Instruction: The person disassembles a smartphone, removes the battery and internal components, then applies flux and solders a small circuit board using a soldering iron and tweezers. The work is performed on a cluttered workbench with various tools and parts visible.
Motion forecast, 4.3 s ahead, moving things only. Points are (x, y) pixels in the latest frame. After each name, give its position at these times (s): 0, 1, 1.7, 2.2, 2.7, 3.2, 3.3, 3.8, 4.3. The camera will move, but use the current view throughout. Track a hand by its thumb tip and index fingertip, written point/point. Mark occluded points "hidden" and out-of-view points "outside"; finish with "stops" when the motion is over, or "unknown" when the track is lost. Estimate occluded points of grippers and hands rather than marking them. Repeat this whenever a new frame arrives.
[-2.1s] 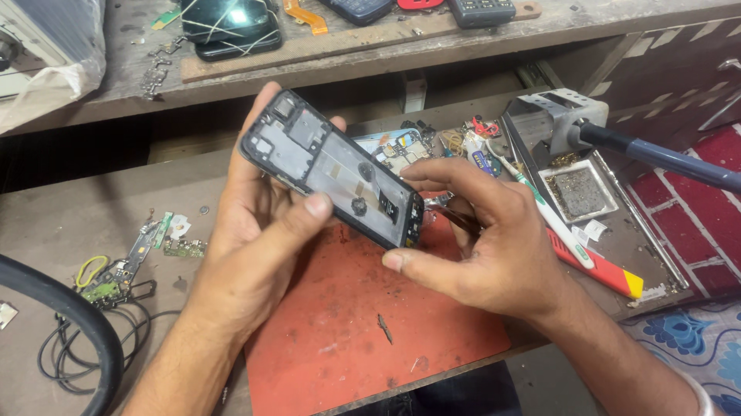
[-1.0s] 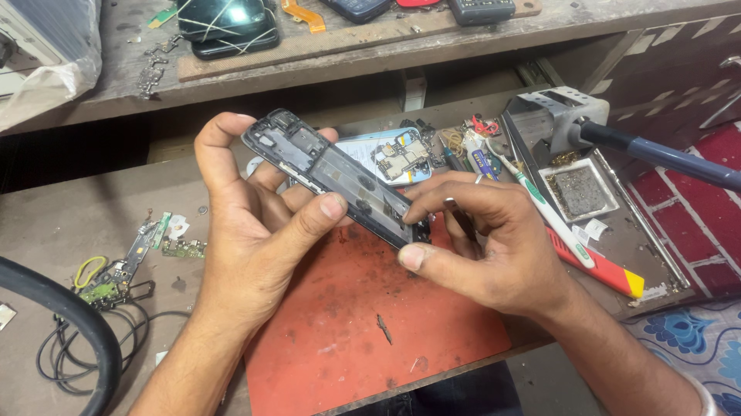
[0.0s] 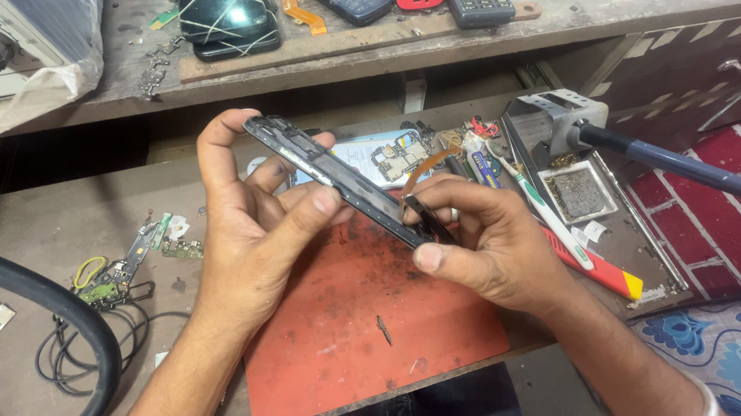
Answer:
black phone midframe: (336, 183) (346, 172) (384, 104) (414, 113) (425, 113) (428, 147) (428, 150) (406, 207) (367, 233)
phone display panel with flex cable: (330, 192) (331, 205) (330, 200) (317, 190) (324, 184) (326, 172) (316, 161) (298, 155) (313, 163)
metal tweezers: (432, 222) (436, 200) (512, 171) (522, 157) (520, 157) (526, 221) (526, 221) (493, 244) (459, 262)
left hand: (326, 194)/(253, 113) (309, 213)/(272, 122) (299, 199)/(277, 137) (281, 189)/(252, 126) (290, 189)/(258, 118) (292, 174)/(258, 110) (282, 164)/(243, 101) (254, 161)/(204, 104) (271, 165)/(229, 108)
right hand: (417, 261)/(410, 229) (430, 228)/(415, 207) (462, 209)/(499, 103) (480, 193)/(527, 99) (478, 193)/(523, 110) (475, 216)/(505, 146) (477, 216)/(506, 145) (458, 250)/(457, 161) (451, 267)/(426, 168)

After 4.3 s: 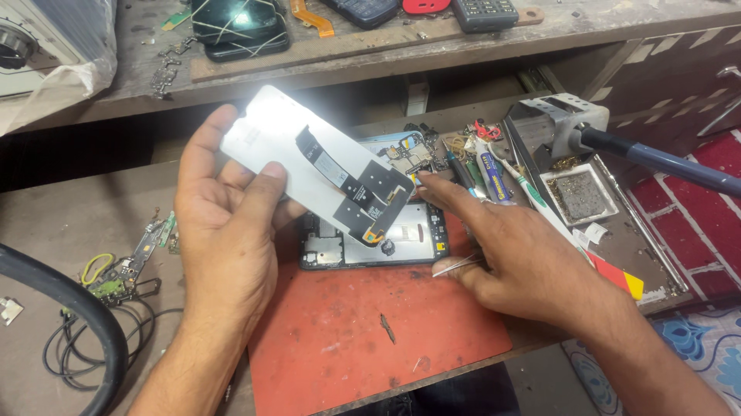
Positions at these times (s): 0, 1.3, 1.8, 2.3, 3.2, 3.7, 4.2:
phone display panel with flex cable: (317, 165) (368, 151) (368, 156) (362, 159) (369, 154) (380, 159) (202, 198)
metal tweezers: (461, 265) (446, 168) (423, 167) (412, 160) (431, 156) (457, 169) (274, 217)
light blue phone back cover: (382, 150) (382, 150) (374, 184) (371, 185) (373, 182) (375, 195) (200, 239)
left hand: (276, 167)/(235, 110) (277, 173)/(252, 107) (324, 221)/(343, 175) (315, 232)/(341, 181) (314, 220)/(337, 165) (257, 179)/(281, 126) (38, 243)/(53, 173)
right hand: (453, 270)/(429, 171) (436, 183)/(433, 116) (434, 182)/(409, 102) (414, 191)/(388, 117) (423, 191)/(409, 125) (450, 203)/(430, 132) (269, 249)/(254, 173)

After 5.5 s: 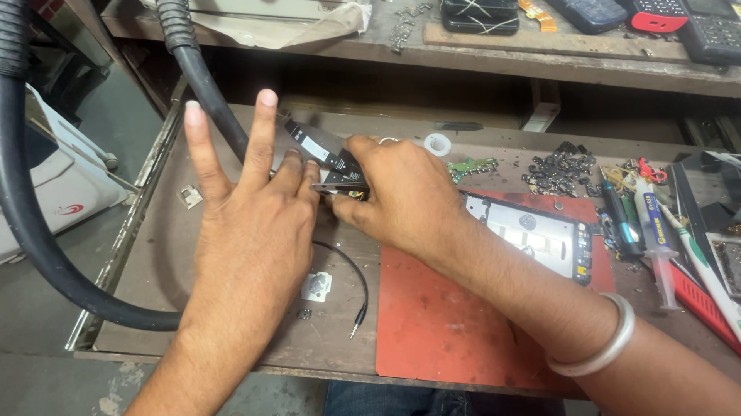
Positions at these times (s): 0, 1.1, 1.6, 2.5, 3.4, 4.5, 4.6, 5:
black phone midframe: (521, 237) (538, 241) (545, 229) (528, 157) (513, 167) stops
phone display panel with flex cable: (310, 150) (339, 155) (339, 155) (339, 155) (339, 155) (349, 159) (353, 160) (350, 113)
metal tweezers: (342, 186) (645, 222) (594, 246) (574, 163) (694, 168) (501, 177) (498, 175) (427, 184)
left hand: (292, 208)/(290, 175) (489, 268)/(509, 193) (510, 261)/(523, 185) (476, 201)/(501, 153) (512, 260)/(540, 225) (328, 197)/(383, 139) (332, 197)/(386, 141) (316, 155)/(374, 80)
right hand: (342, 203)/(359, 170) (593, 225)/(591, 200) (569, 277)/(571, 196) (554, 194)/(564, 98) (649, 183)/(655, 173) (465, 184)/(459, 166) (465, 183)/(459, 167) (408, 190)/(413, 163)

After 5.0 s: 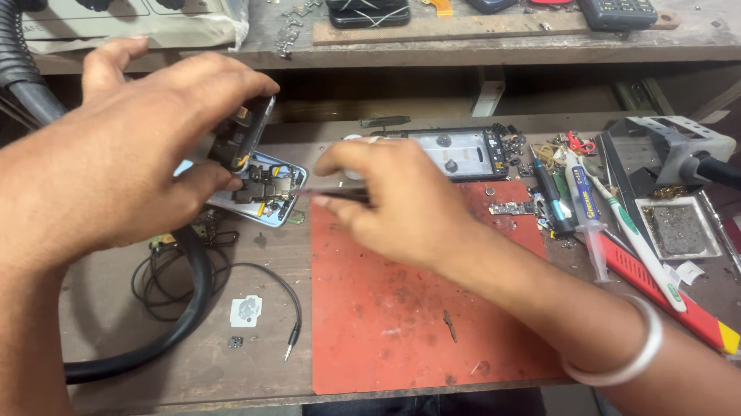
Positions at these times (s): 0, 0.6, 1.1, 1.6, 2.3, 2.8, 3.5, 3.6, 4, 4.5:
phone display panel with flex cable: (237, 133) (229, 134) (258, 183) (274, 191) (241, 181) stops
metal tweezers: (342, 193) (278, 201) (443, 262) (478, 288) (560, 269) (564, 235) (581, 276) (532, 298) outside outside
phone motherboard with silver shields: (266, 185) (261, 182) (409, 217) (438, 244) (463, 247) stops
flux syringe with blue label: (587, 210) (587, 210) (587, 210) (587, 210) (587, 210) (587, 210) (587, 210) (587, 210) (625, 193) (691, 162)
left hand: (217, 180)/(262, 94) (208, 181)/(255, 94) (229, 210)/(284, 147) (258, 229)/(304, 155) (439, 270)/(452, 207) (439, 272)/(448, 211) (451, 247)/(459, 202) (466, 234)/(473, 203) (601, 220)/(636, 225) (630, 161)/(673, 142)
right hand: (322, 203)/(324, 173) (308, 202)/(292, 160) (449, 261)/(432, 197) (468, 280)/(466, 223) (533, 264)/(532, 212) (552, 251)/(534, 223) (555, 274)/(544, 260) (525, 298)/(525, 280) outside/(683, 266) (728, 295)/(675, 261)

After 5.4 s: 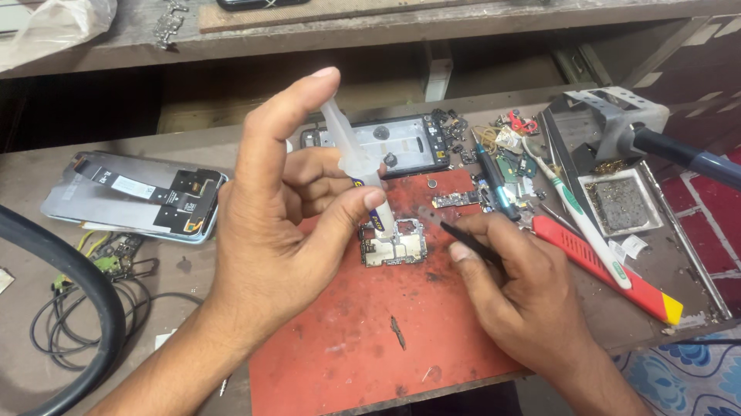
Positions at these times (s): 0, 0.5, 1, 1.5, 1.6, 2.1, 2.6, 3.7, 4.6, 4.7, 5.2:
metal tweezers: (472, 243) (465, 214) (443, 226) (443, 222) stops
flux syringe with blue label: (361, 168) (361, 167) (364, 166) (361, 165) (366, 168) (388, 167) (390, 167) (402, 156) (361, 178) stops
left hand: (368, 189)/(321, 77) (368, 184)/(320, 95) (369, 190)/(323, 106) (365, 185)/(317, 100) (377, 178)/(330, 91) (395, 185)/(354, 107) (396, 187)/(355, 104) (404, 171)/(369, 86) (366, 197)/(318, 114) stops
right hand: (459, 251)/(457, 236) (478, 241)/(466, 198) (437, 263)/(437, 239) stops

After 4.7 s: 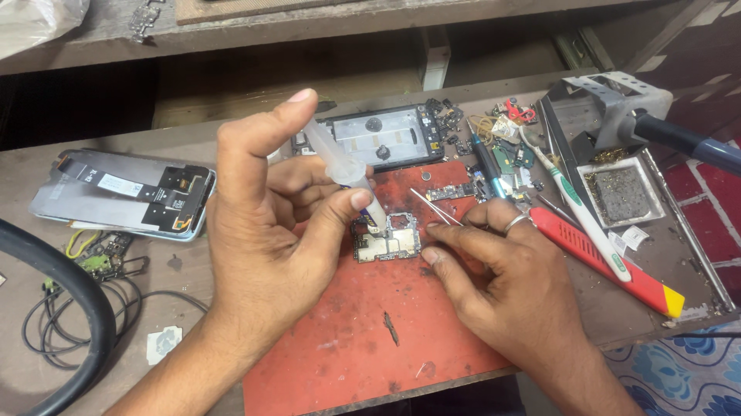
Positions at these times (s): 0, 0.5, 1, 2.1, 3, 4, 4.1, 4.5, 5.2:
flux syringe with blue label: (346, 171) (342, 170) (341, 171) (302, 157) (312, 172) (338, 190) (342, 190) (344, 188) (300, 181)
left hand: (351, 194)/(296, 108) (348, 189)/(291, 104) (350, 183)/(293, 105) (311, 173)/(233, 83) (319, 187)/(249, 91) (349, 204)/(294, 120) (351, 207)/(297, 120) (351, 208)/(298, 124) (307, 199)/(233, 109)
right hand: (431, 257)/(433, 231) (430, 256)/(432, 231) (431, 256)/(433, 231) (431, 255)/(433, 230) (432, 253)/(432, 228) (431, 256)/(432, 230) (427, 259)/(433, 228) (453, 263)/(416, 243) (452, 259)/(417, 242)

